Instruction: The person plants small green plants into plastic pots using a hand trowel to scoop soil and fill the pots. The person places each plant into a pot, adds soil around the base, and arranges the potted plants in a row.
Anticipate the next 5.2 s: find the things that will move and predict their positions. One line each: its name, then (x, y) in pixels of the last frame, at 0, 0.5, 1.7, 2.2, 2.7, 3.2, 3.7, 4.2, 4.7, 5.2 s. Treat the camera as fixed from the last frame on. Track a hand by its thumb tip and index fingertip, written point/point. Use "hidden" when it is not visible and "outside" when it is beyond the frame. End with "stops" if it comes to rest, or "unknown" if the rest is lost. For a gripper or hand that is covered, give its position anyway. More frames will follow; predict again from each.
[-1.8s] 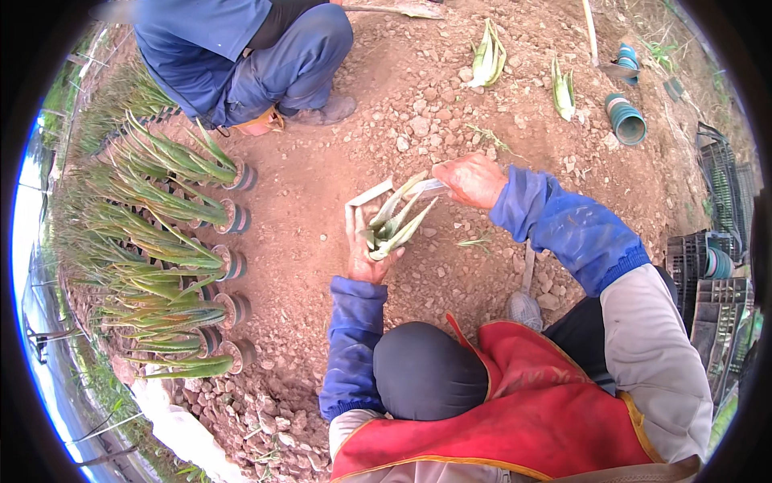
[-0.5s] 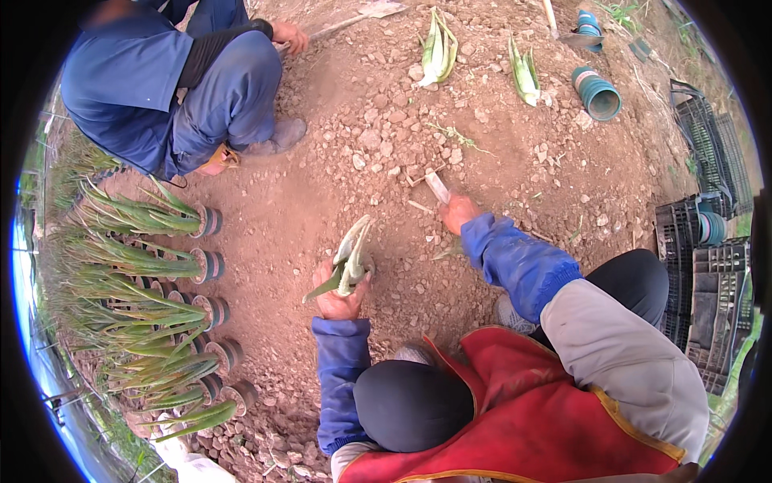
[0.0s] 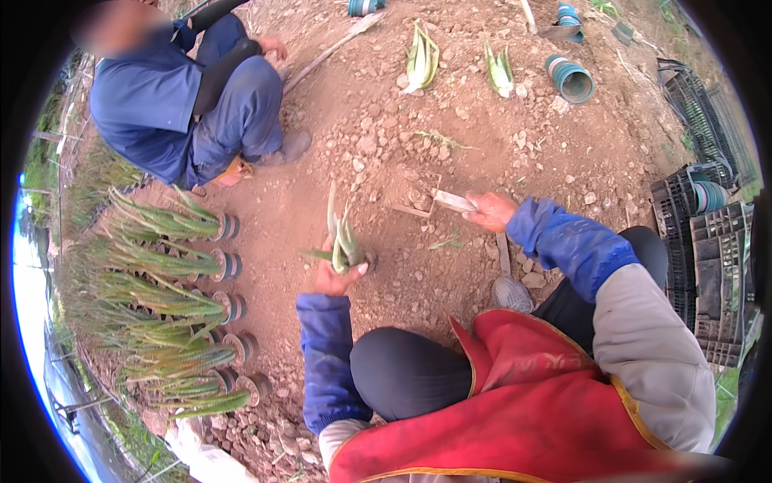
hand trowel with square blade: (446, 199) (400, 290) (474, 184) (466, 210) (418, 262) (386, 203) (444, 190) stops
aloe plant with spreading leaves: (341, 242) (337, 231) (337, 236) (332, 235) (325, 231) (330, 247) stops
left hand: (367, 268)/(345, 232) (357, 254)/(352, 235) (365, 257)/(352, 241) (356, 251)/(343, 234) (354, 247)/(344, 232) (369, 267)/(334, 232) (371, 260)/(348, 236) stops
right hand: (466, 217)/(472, 207) (426, 294)/(435, 291) (481, 205)/(485, 205) (487, 229)/(494, 218) (449, 267)/(453, 254) (431, 187)/(418, 182) (381, 240)/(367, 230) (362, 244)/(351, 237) (366, 251)/(353, 238) (373, 263)/(356, 240)

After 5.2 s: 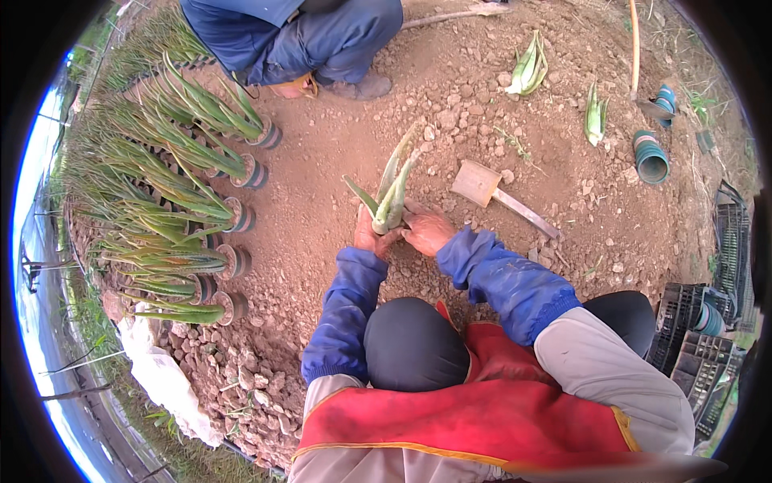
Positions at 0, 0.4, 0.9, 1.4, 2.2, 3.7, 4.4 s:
aloe plant with spreading leaves: (390, 199) (387, 200) (393, 198) (393, 198) (388, 193) (396, 193) (409, 182)
left hand: (402, 228)/(384, 195) (390, 239)/(379, 208) (397, 240)/(369, 219) (393, 243)/(370, 220) (401, 233)/(387, 199) (380, 232)/(360, 214) (390, 228)/(379, 206)
right hand: (406, 232)/(399, 203) (397, 238)/(392, 204) (408, 240)/(409, 213) (402, 251)/(406, 221) (407, 227)/(401, 203) (437, 232)/(433, 217) (472, 256)/(467, 250)

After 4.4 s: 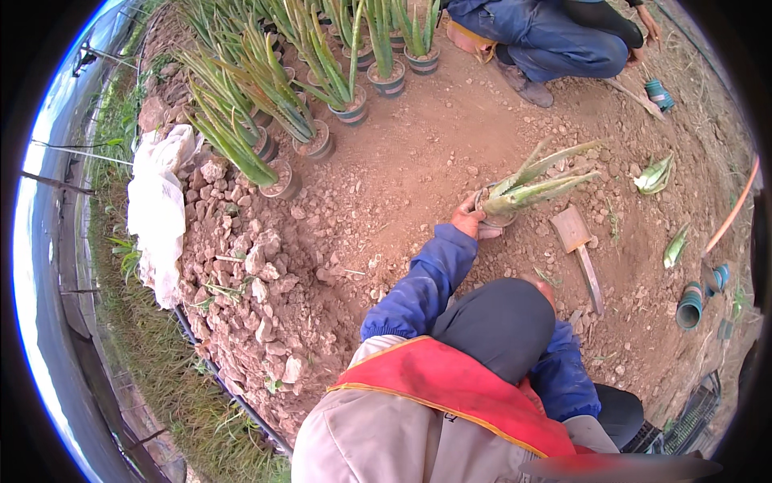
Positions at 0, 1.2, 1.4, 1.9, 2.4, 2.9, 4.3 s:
aloe plant with spreading leaves: (525, 190) (290, 188) (277, 194) (287, 197) (270, 204) (274, 191) (270, 210)
teal plastic pot: (495, 209) (309, 220) (304, 210) (308, 215) (302, 220) (305, 214) (308, 222)
left hand: (484, 214)/(485, 190) (309, 220)/(295, 209) (303, 222)/(292, 210) (306, 217)/(299, 208) (301, 222)/(296, 213) (298, 219)/(297, 211) (344, 250)/(328, 241)
right hand: (526, 283)/(522, 276) (516, 280)/(513, 277) (520, 283)/(522, 282) (509, 292)/(507, 288) (505, 297)/(502, 290) (500, 289)/(496, 283) (500, 290)/(494, 284)

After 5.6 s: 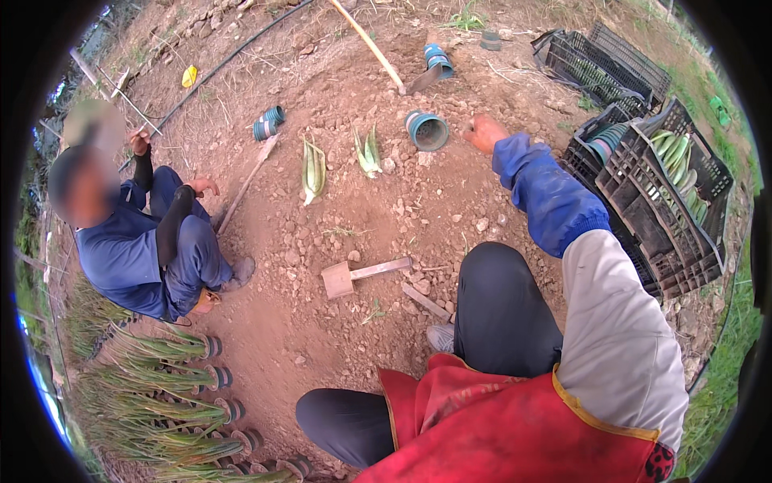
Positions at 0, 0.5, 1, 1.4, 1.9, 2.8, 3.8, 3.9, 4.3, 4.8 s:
stack of teal plastic pots: (426, 129) (422, 129) (431, 131) (434, 114) (361, 207) (350, 265) (434, 119) (427, 118) (417, 119) (417, 119)
teal plastic pot: hidden hidden hidden hidden (343, 223) (324, 279) (294, 403) (301, 415) (322, 418) (326, 414)
left hand: (350, 409)/(330, 405) (351, 414)/(330, 410) (349, 416)/(328, 411) (313, 436)/(289, 435) (348, 295)/(282, 242) (319, 283)/(313, 254) (281, 410)/(283, 402) (294, 424)/(299, 416) (322, 431)/(325, 426) (326, 417)/(320, 424)
right hand: (461, 134)/(470, 134) (431, 128)/(427, 119) (443, 118)/(438, 114) (456, 112)/(457, 107) (381, 181)/(380, 183) (364, 242)/(352, 235) (451, 122)/(450, 128) (445, 116)/(444, 122) (456, 95)/(460, 104) (400, 212)/(402, 208)

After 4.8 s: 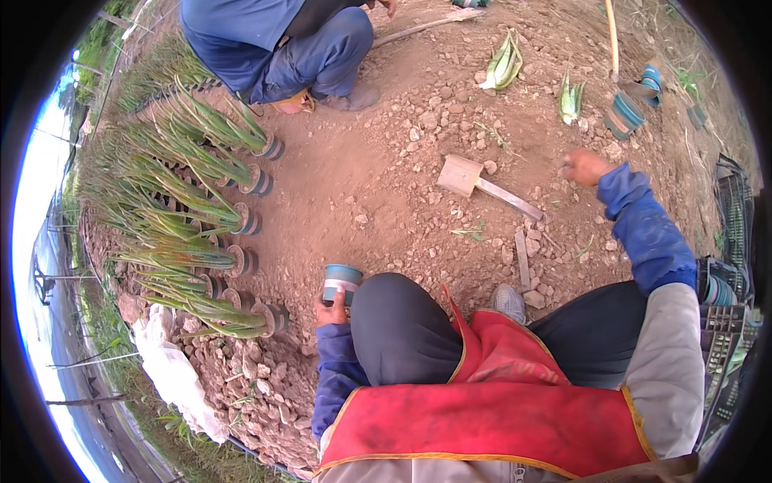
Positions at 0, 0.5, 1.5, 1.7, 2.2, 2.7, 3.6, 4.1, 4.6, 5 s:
hand trowel with square blade: (486, 186) (487, 180) (443, 233) (438, 227) (435, 194) (433, 188) (489, 192) stops
teal plastic pot: (341, 285) (348, 284) (378, 214) (375, 214) (376, 215) (376, 217) (376, 217) (382, 215) stops
slender aloe plant: (571, 99) (571, 99) (571, 99) (571, 99) (571, 99) (571, 99) (571, 99) (575, 103) (530, 127) (346, 218)
left hand: (342, 289)/(327, 290) (365, 303)/(356, 274) (387, 241)/(382, 237) (384, 243)/(381, 232) (372, 228)/(373, 219) (371, 229)/(373, 218) (364, 228)/(365, 218) (363, 231)/(363, 222) (351, 219)/(336, 212) (357, 231)/(363, 204)
right hand: (564, 171)/(565, 168) (514, 200)/(519, 192) (448, 269)/(459, 262) (442, 256)/(452, 247) (444, 220)/(451, 210) (469, 198)/(473, 185) (544, 139)/(550, 141) (565, 122)/(576, 128) (520, 167)/(521, 158) (397, 252)/(388, 220)

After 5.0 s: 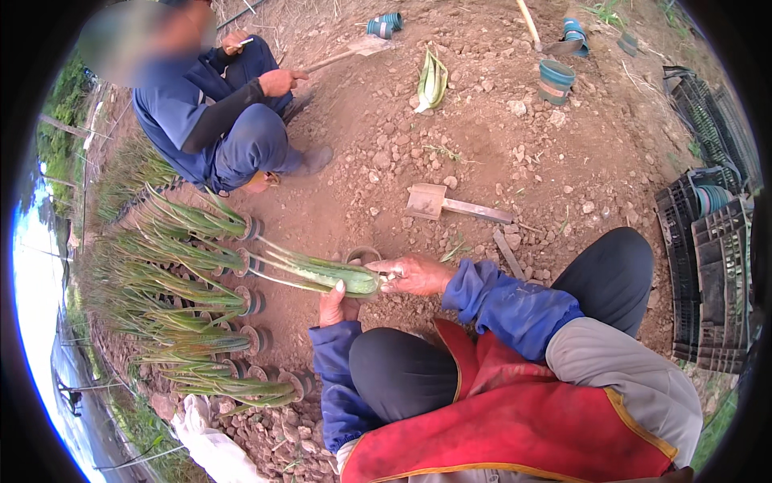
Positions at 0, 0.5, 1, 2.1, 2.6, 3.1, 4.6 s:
hand trowel with square blade: (455, 205) (459, 205) (429, 224) (431, 208) (423, 233) (396, 212) (453, 184)
slender aloe plant: (332, 275) (318, 271) (353, 252) stops
left hand: (344, 284)/(343, 258) (342, 274)/(327, 262) (375, 265)/(364, 251) (378, 264)/(365, 249) (373, 260)/(364, 248) (369, 260)/(358, 251) (369, 275)/(355, 246)
right hand: (386, 291)/(370, 266) (485, 220)/(490, 213) (439, 249)/(445, 245) (456, 228)/(458, 221) (460, 230)/(456, 223) (438, 202)/(442, 194) (470, 204)/(477, 197)

